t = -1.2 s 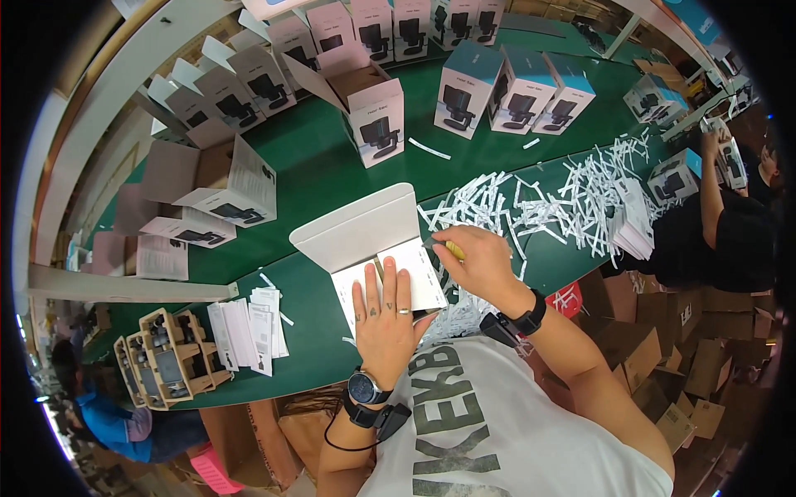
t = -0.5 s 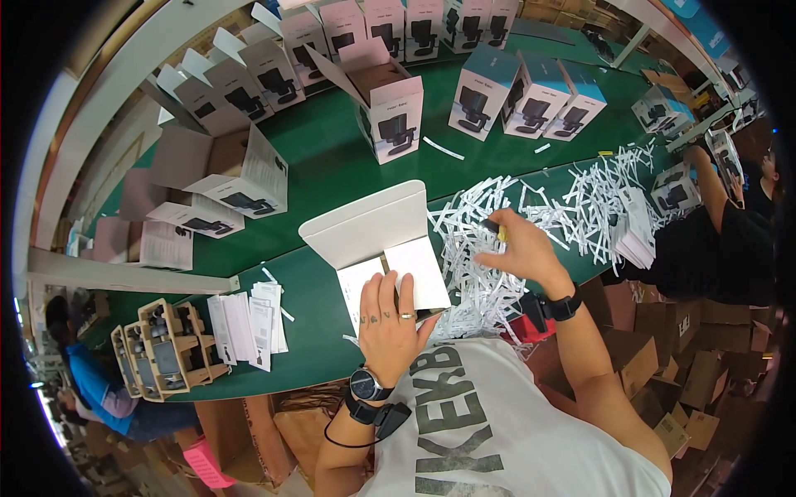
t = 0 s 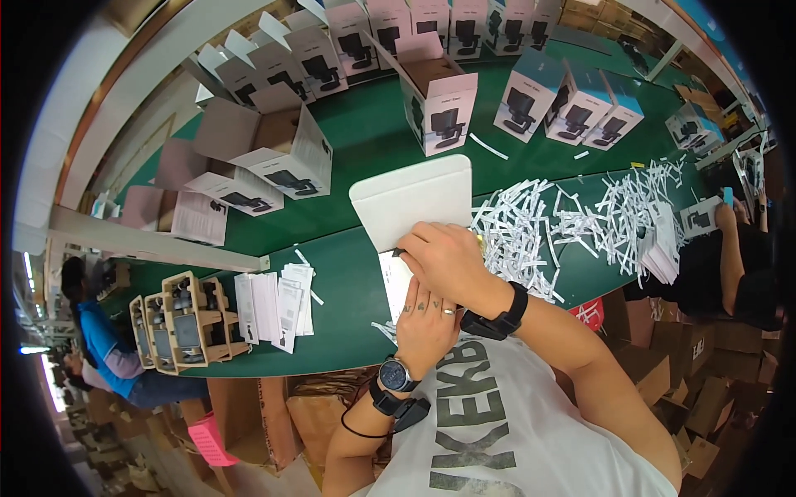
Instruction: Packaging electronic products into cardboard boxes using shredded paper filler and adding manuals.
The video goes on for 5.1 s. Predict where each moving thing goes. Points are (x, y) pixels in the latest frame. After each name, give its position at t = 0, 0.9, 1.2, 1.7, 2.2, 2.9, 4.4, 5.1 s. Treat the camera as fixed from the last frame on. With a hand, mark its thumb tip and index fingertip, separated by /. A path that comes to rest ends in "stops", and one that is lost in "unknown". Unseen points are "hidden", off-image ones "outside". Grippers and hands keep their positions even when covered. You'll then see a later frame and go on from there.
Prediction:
white product box with blue lid: (423, 258) (409, 263) (408, 270) (400, 282) (391, 292) (386, 290) (375, 290) (400, 286)
yellow-handled knife: (486, 243) (373, 271) (495, 222) (473, 296) (428, 310) (361, 328) (440, 329) (458, 308)
left hand: (457, 311)/(451, 284) (436, 319)/(434, 292) (435, 315)/(431, 275) (413, 336)/(404, 303) (385, 330)/(386, 318) (383, 332)/(377, 306) (382, 336)/(376, 299) (404, 323)/(389, 267)
right hand: (405, 261)/(404, 251) (380, 278)/(377, 264) (475, 224)/(478, 197) (443, 316)/(442, 294) (365, 318)/(363, 307) (366, 340)/(357, 328) (430, 322)/(416, 308) (444, 312)/(440, 300)

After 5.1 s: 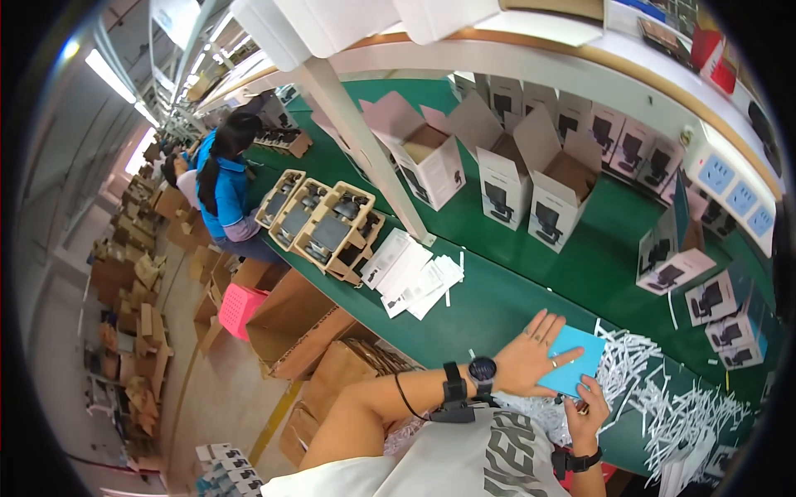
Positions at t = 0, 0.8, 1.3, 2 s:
white product box with blue lid: (570, 363) (654, 258) (646, 254) (646, 254)
yellow-handled knife: (582, 406) (579, 418) (578, 424) hidden
open white product box: (560, 199) (560, 199) (566, 199) (574, 322)
left hand: (551, 391)/(582, 345) (652, 278)/(659, 241) (537, 205)/(537, 200) (552, 343)/(542, 297)
right hand: (569, 402)/(577, 391) (597, 432)/(594, 428) (578, 413)/(577, 410) (588, 350)/(601, 341)

